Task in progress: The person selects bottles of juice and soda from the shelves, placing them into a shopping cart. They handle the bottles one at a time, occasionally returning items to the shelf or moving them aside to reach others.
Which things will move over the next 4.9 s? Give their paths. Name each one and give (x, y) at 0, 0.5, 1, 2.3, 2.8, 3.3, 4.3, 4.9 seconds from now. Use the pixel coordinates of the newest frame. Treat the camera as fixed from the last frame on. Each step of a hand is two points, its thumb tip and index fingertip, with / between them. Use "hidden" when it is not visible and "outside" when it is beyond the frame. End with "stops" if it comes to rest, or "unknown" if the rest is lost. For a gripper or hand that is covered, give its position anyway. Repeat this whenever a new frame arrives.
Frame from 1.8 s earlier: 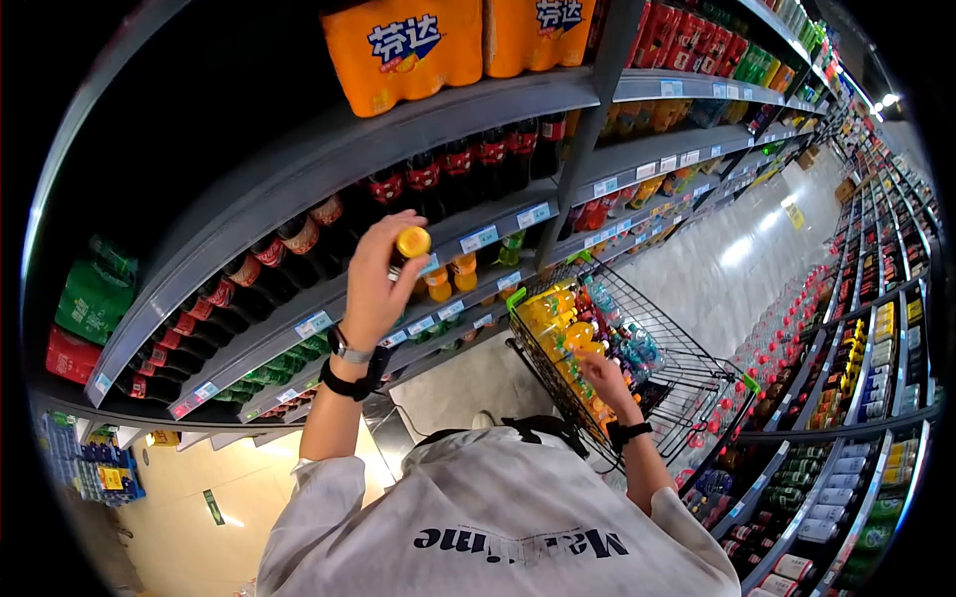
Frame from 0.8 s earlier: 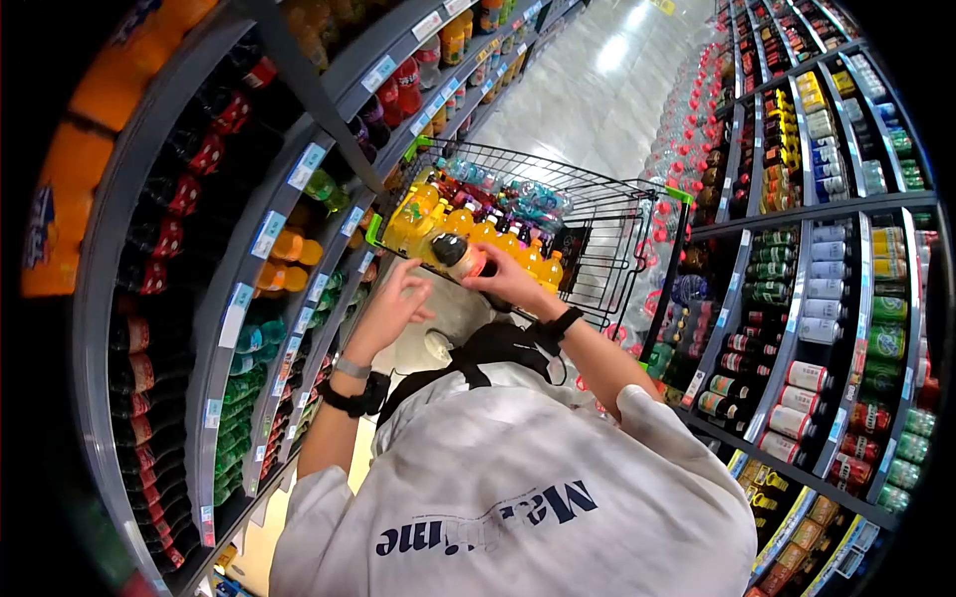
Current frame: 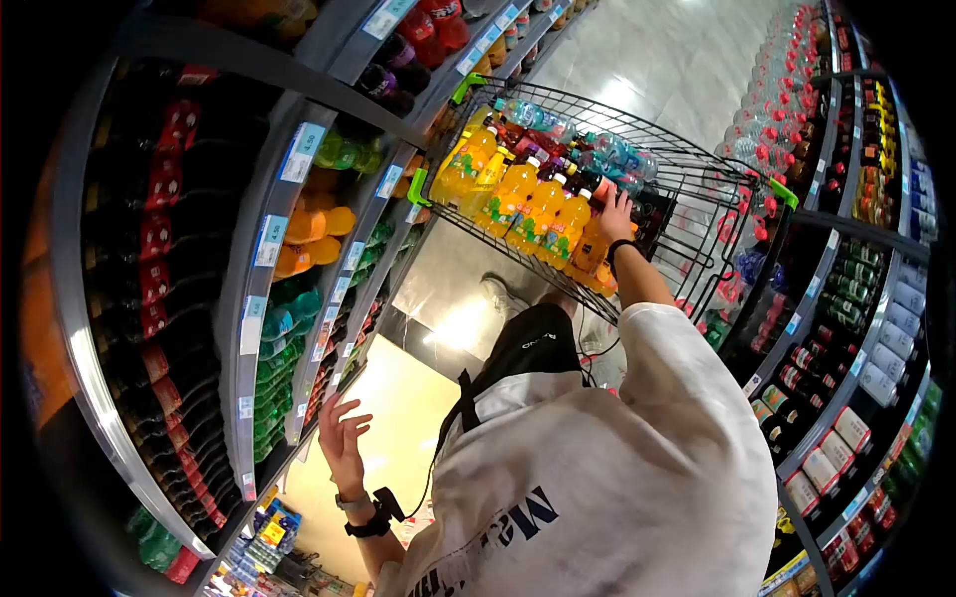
cola bottle with red label and yellow cap: (157, 318) (157, 318) (150, 328) (516, 241) (616, 167) stops
cola bottle with red label and yellow cap: (158, 279) (158, 279) (158, 279) (158, 279) (158, 279) (158, 279) (229, 384) (397, 317)
left hand: (350, 414)/(335, 388) (276, 379)/(254, 359) (150, 315)/(128, 318) (405, 276)/(429, 254) (315, 312)/(333, 298) (282, 351)/(287, 329) (228, 409)/(176, 362) (333, 323)/(355, 280)
right hand: (599, 208)/(610, 181) (575, 266)/(576, 253) (581, 275)/(580, 264) (519, 276)/(520, 219) (622, 172)/(627, 149) (583, 200)/(581, 187) (468, 290)/(461, 250) (432, 325)/(404, 334)

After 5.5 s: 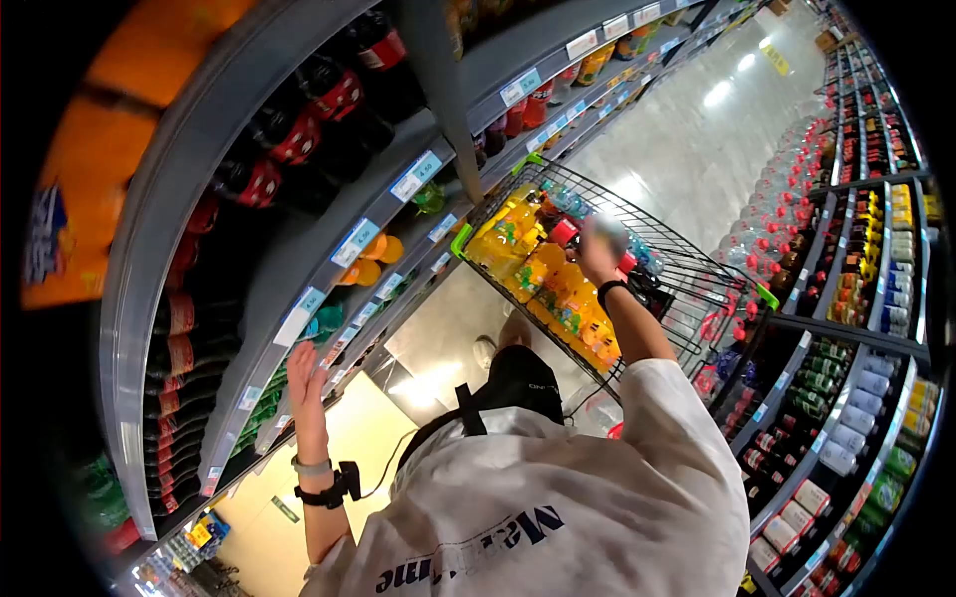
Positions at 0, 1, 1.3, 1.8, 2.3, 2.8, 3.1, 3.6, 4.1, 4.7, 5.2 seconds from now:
cola bottle with red label and yellow cap: (566, 234) (550, 217) (550, 217) (550, 217) (550, 217) (550, 217) hidden hidden hidden hidden hidden
cola bottle with red label and yellow cap: (254, 184) (254, 184) (251, 188) (406, 327) (486, 296) (579, 221) (567, 208) stops
cola bottle with red label and yellow cap: (296, 142) (296, 142) (296, 142) (296, 142) (296, 142) (296, 142) (296, 142) (296, 142) (286, 133) (409, 352) (429, 352)
left hand: (320, 364)/(309, 340) (262, 228)/(228, 208) (275, 172)/(225, 159) (403, 343)/(419, 279) (448, 274)/(482, 267) (399, 304)/(411, 279) (382, 303)/(393, 278) (331, 328)/(327, 288) (312, 116)/(256, 101) (440, 357)/(428, 303) (387, 300)/(430, 288)
right hand: (572, 240)/(587, 218) (566, 303)/(577, 276) (604, 342)/(611, 322) (541, 321)/(504, 306) (519, 330)/(474, 330) (582, 237)/(583, 247) (578, 222)/(588, 215) (531, 285)/(534, 272) (593, 360)/(592, 353) (487, 332)/(469, 310) (480, 342)/(443, 354)

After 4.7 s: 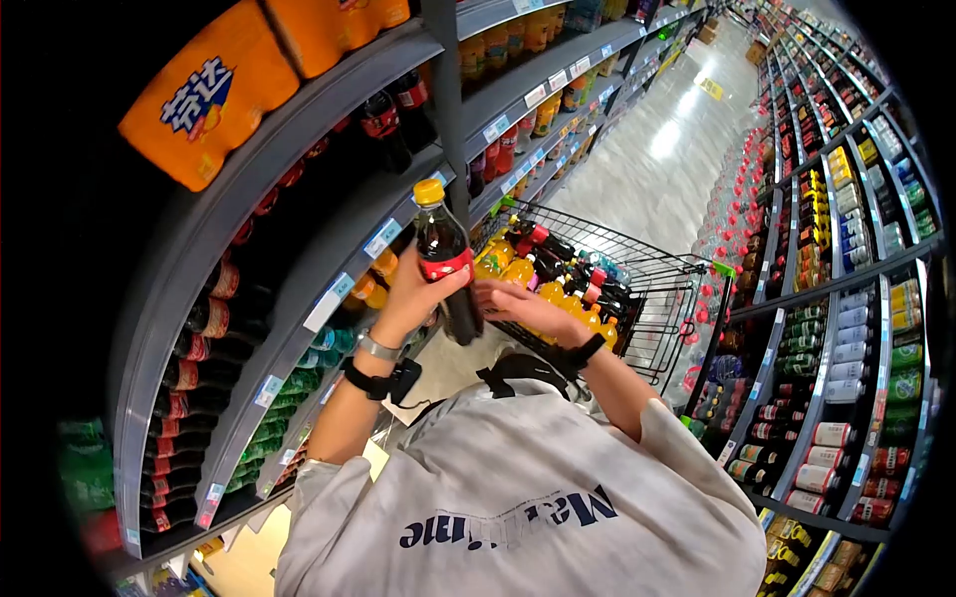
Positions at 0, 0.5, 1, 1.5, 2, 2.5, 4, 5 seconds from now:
cola bottle with red label and yellow cap: (445, 264) (456, 289) (529, 282) (617, 282) (617, 269) stops
cola bottle with red label and yellow cap: (382, 124) (382, 124) (382, 124) (382, 124) (382, 124) (382, 124) (579, 266) (606, 286)
left hand: (467, 270)/(455, 238) (417, 259)/(448, 255) (477, 253)/(485, 241) (455, 267)/(453, 258) (435, 283)/(431, 275) (374, 149)/(352, 137) (578, 232)/(580, 219) (440, 290)/(436, 283)
right hand: (493, 289)/(475, 284) (489, 292)/(459, 314) (548, 293)/(540, 294) (622, 293)/(635, 285) (604, 287)/(617, 264) (587, 317)/(582, 308) (580, 291)/(573, 264) (617, 292)/(617, 280)

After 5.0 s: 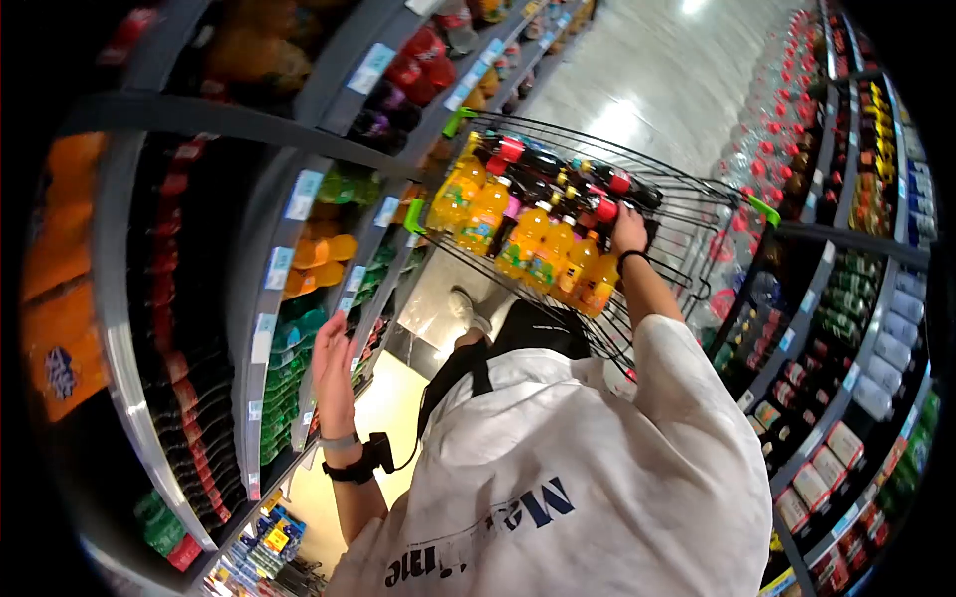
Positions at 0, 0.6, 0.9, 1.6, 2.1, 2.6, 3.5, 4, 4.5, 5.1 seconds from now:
cola bottle with red label and yellow cap: (206, 134) (206, 134) (218, 128) (312, 310) (399, 275) (501, 191) (509, 176) stops
cola bottle with beige label and yellow cap: (178, 366) (178, 366) (178, 366) (178, 366) (178, 366) (178, 366) (178, 366) (178, 366) (178, 366) (191, 390)
left hand: (337, 330)/(338, 311) (185, 165)/(169, 150) (179, 116)/(172, 105) (230, 271)/(254, 254) (344, 231)/(373, 214) (299, 301)/(330, 267) (311, 414)/(321, 384) (260, 416)/(257, 392) (241, 458)/(218, 444) (249, 459)/(229, 441)
right hand: (620, 217)/(621, 199) (600, 246)/(615, 217) (612, 264)/(625, 239) (386, 285)/(362, 267) (392, 294)/(394, 256) (495, 205)/(509, 174) (529, 205)/(527, 169) (528, 265)/(533, 251) (222, 382)/(200, 354) (208, 381)/(193, 350)

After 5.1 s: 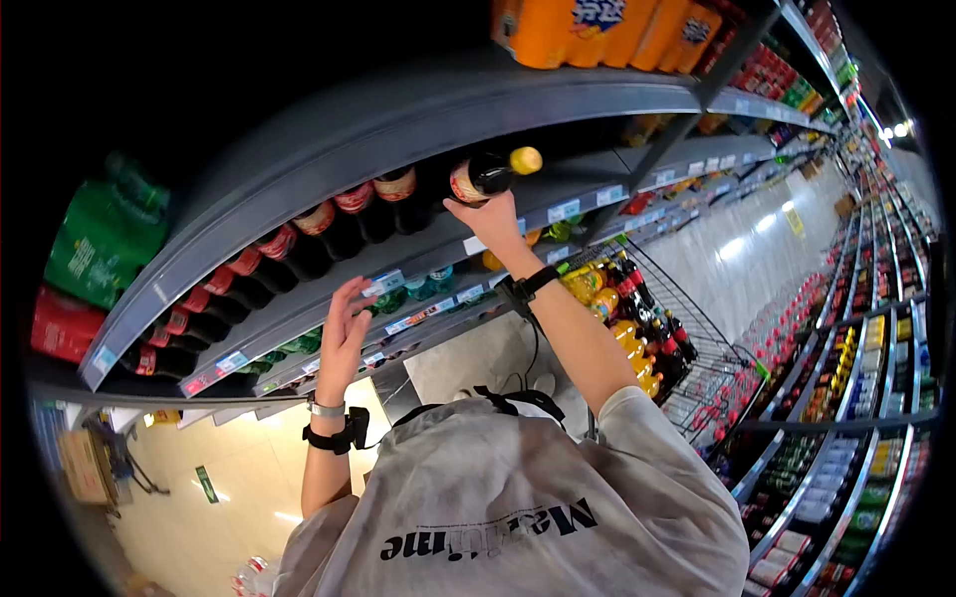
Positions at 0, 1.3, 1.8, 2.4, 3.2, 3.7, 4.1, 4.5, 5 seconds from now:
cola bottle with beige label and yellow cap: (475, 181) (662, 386) (658, 398) stops
cola bottle with beige label and yellow cap: (397, 188) (397, 188) (397, 188) (397, 188) (400, 187) (421, 256) (537, 265) (652, 309) (654, 377)
left hand: (369, 312)/(358, 273) (610, 278)/(598, 272) (588, 284)/(572, 278) (434, 266)/(424, 247) (336, 346)/(334, 325) (402, 338)/(372, 288) (513, 345)/(500, 289) (610, 328)/(612, 308) (631, 285)/(628, 275)
right hand: (444, 202)/(466, 169) (654, 378)/(661, 389) (648, 389)/(652, 400) (600, 308)/(599, 305) (379, 199)/(399, 158) (418, 247)/(428, 221) (550, 257)/(542, 244) (659, 299)/(662, 296) (656, 365)/(667, 375)

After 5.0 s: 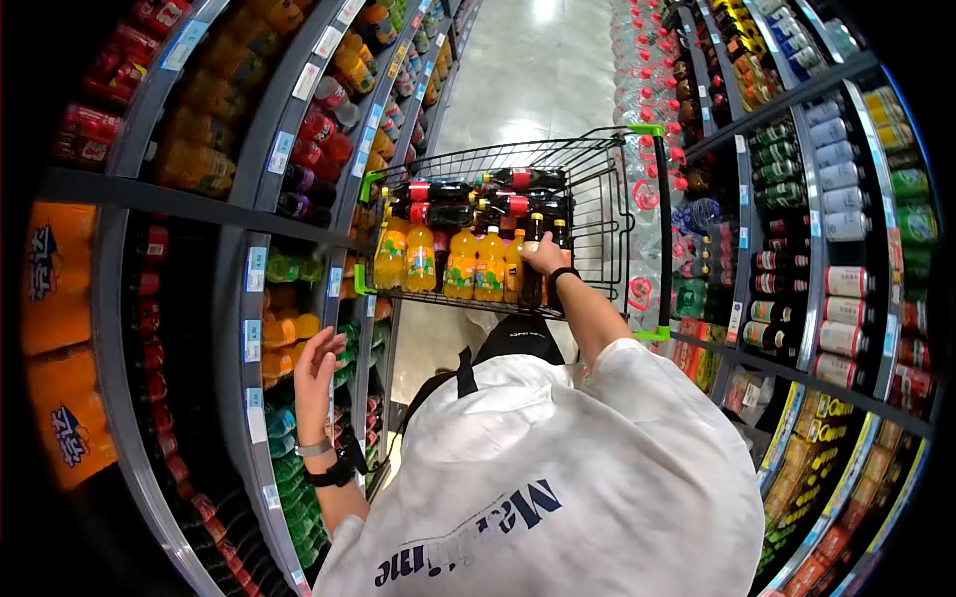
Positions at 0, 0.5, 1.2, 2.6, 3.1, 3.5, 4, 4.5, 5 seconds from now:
cola bottle with beige label and yellow cap: (533, 254) (545, 247) hidden (404, 384) hidden hidden hidden hidden hidden
cola bottle with red label and yellow cap: (208, 509) (208, 509) (208, 509) (299, 375) (481, 235) (501, 251) (502, 263) hidden hidden
left hand: (334, 347)/(331, 325) (321, 367)/(314, 346) (265, 527)/(252, 517) (307, 416)/(309, 391) (347, 357)/(348, 329) (325, 383)/(324, 364) (325, 426)/(320, 407) (300, 527)/(288, 512) (323, 587)/(310, 578)
right hand: (520, 249)/(545, 236) (534, 242)/(545, 237) (233, 466)/(221, 454) (264, 386)/(276, 345) (470, 222)/(499, 186) (491, 243)/(510, 219) (492, 262)/(498, 228) (292, 450)/(278, 436) (219, 542)/(193, 525)

